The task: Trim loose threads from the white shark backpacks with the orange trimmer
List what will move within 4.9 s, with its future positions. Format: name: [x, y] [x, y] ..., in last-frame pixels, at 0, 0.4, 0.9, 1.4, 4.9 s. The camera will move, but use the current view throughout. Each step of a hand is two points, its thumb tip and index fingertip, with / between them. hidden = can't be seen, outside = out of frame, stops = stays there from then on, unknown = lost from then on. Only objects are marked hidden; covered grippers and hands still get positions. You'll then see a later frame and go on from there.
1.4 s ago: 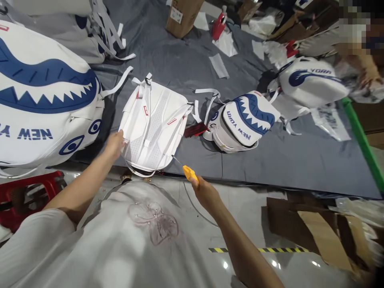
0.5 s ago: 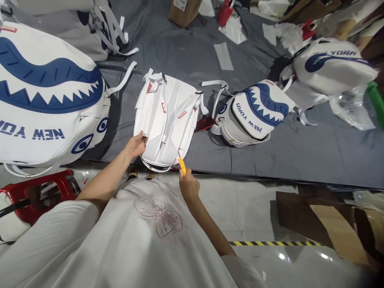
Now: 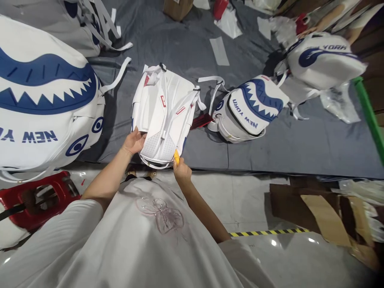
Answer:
orange thread trimmer: [182, 167] [182, 170] [185, 192] [170, 189] [188, 181]
white shark backpack: [164, 117] [162, 116] [163, 116] [161, 117] [161, 125]
left hand: [137, 123]/[149, 126] [134, 122]/[148, 126] [141, 125]/[150, 127] [143, 158]/[144, 152] [152, 146]/[156, 138]

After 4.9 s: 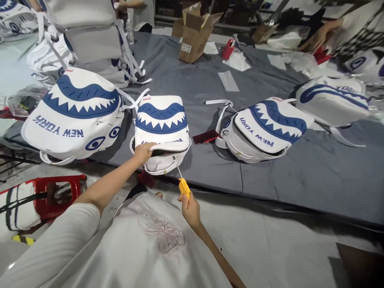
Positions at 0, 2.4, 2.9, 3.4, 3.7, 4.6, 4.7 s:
orange thread trimmer: [184, 188] [170, 169] [199, 155] [171, 147] [157, 143] [178, 145] [177, 145]
white shark backpack: [161, 130] [161, 114] [167, 114] [173, 115] [169, 114] [177, 111] [176, 111]
left hand: [152, 147]/[156, 141] [170, 107]/[166, 114] [176, 112]/[168, 117] [181, 118]/[173, 121] [179, 115]/[170, 117] [173, 105]/[165, 109] [174, 106]/[166, 110]
right hand: [185, 193]/[181, 195] [178, 168]/[180, 178] [200, 148]/[197, 160] [183, 125]/[177, 132] [156, 141]/[160, 148] [174, 147]/[177, 149] [174, 147]/[177, 149]

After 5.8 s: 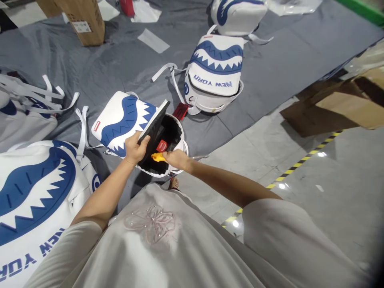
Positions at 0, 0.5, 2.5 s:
orange thread trimmer: [158, 158] [164, 139] [159, 135]
left hand: [147, 136]/[144, 141] [133, 133]/[131, 140] [184, 170]/[179, 170]
right hand: [165, 157]/[166, 155] [162, 141]/[165, 142] [154, 136]/[165, 130]

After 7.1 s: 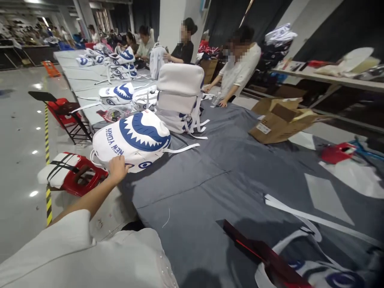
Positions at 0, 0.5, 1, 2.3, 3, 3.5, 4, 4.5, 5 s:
orange thread trimmer: hidden hidden outside [206, 187] [245, 255] [275, 268] outside [165, 245] [177, 257]
white shark backpack: [132, 140] [163, 139] [187, 195] [181, 193] [185, 192] [191, 198] stops
left hand: [129, 163]/[125, 159] [152, 124]/[144, 139] [171, 164]/[169, 161] [171, 189]/[172, 186] [174, 229]/[184, 214] [191, 223]/[194, 212] [159, 186]/[160, 186] [167, 184]/[170, 193] [165, 180]/[172, 192]

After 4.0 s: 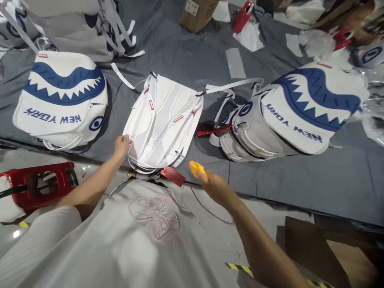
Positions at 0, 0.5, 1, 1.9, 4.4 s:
orange thread trimmer: [197, 170] [162, 168] [172, 167] [176, 178] [154, 189]
white shark backpack: [162, 124] [161, 124] [161, 122] [158, 123] [146, 123]
left hand: [129, 135]/[130, 135] [134, 128]/[143, 134] [130, 125]/[143, 132] [129, 127]/[142, 133] [142, 176]/[147, 173]
right hand: [200, 173]/[196, 176] [161, 172]/[163, 171] [168, 170]/[174, 173] [171, 179]/[181, 181] [153, 193]/[154, 192]

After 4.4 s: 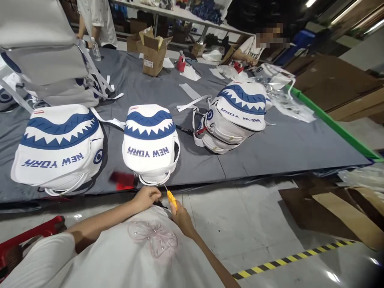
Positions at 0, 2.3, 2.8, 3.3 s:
orange thread trimmer: [172, 199] hidden [190, 170] hidden
left hand: [159, 188]/[162, 183] [159, 137]/[154, 147] [145, 131]/[145, 140] [157, 133]/[154, 142]

